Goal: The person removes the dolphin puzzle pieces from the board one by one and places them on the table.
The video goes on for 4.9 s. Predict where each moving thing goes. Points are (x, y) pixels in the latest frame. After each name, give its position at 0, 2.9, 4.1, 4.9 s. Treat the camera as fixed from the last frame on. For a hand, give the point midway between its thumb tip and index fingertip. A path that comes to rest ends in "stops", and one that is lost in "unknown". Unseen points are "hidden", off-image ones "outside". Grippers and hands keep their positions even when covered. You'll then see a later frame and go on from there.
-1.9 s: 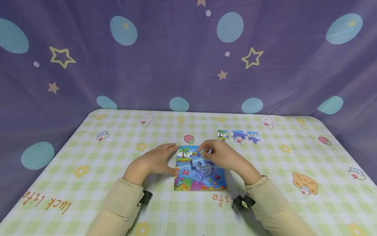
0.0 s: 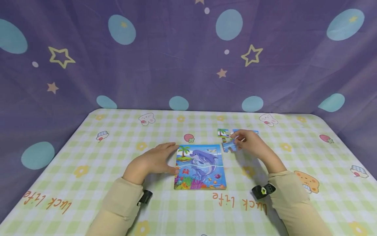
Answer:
right hand: (229, 140) (198, 164) stops

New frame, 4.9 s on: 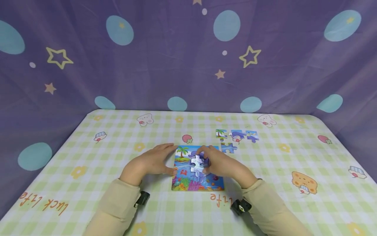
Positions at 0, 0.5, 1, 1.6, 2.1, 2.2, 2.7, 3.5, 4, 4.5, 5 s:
dolphin belly puzzle piece: (197, 165) (198, 163) (199, 164) (208, 157) (214, 154) (215, 153) (225, 149) (238, 146) (241, 147) stops
right hand: (194, 163) (196, 158) (197, 157) (205, 149) (213, 146) (215, 145) (223, 142) (236, 138) (240, 139) stops

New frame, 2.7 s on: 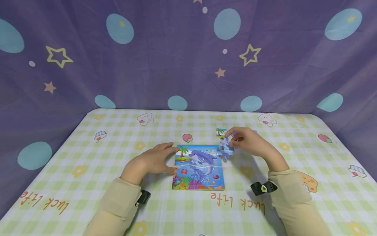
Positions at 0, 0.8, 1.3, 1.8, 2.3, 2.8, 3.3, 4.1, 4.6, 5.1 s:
dolphin belly puzzle piece: (226, 147) (238, 145) (242, 147) stops
right hand: (223, 141) (237, 137) (241, 138) (241, 141) (242, 140) (235, 137) (221, 141) (207, 156) (206, 163) (206, 165)

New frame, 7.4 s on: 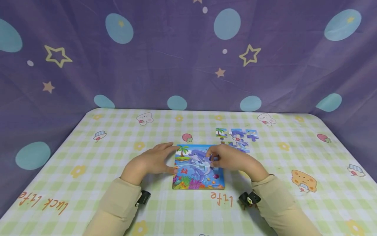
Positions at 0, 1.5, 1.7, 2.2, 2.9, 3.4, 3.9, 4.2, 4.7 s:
dolphin back and waves puzzle piece: (209, 163) (236, 142) (241, 140) (254, 141) (257, 146) stops
right hand: (204, 162) (232, 144) (237, 141) (247, 138) (253, 143) (254, 145) (254, 143) (251, 140) (232, 139)

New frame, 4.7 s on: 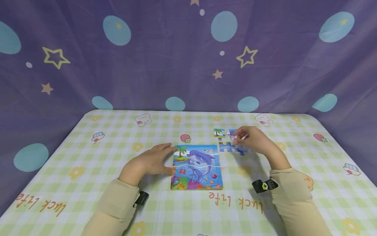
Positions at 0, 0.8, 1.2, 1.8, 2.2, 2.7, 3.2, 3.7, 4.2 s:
red fish and green coral puzzle piece: (181, 178) (181, 178) (181, 178) (181, 178) (181, 178) (181, 177) (181, 176) (181, 175) (191, 171)
right hand: (229, 139) (201, 149) (191, 158) (180, 168) (178, 173) (178, 176) (177, 177) (177, 170) (187, 165)

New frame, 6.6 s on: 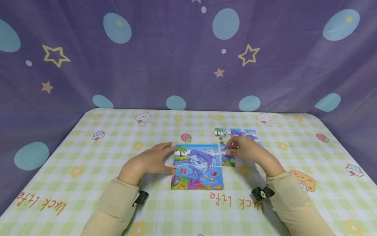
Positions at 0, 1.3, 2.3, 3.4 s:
dolphin tail and pink coral puzzle piece: (197, 180) (197, 180) (196, 178) (218, 163)
right hand: (222, 150) (192, 174) (192, 175) (215, 156)

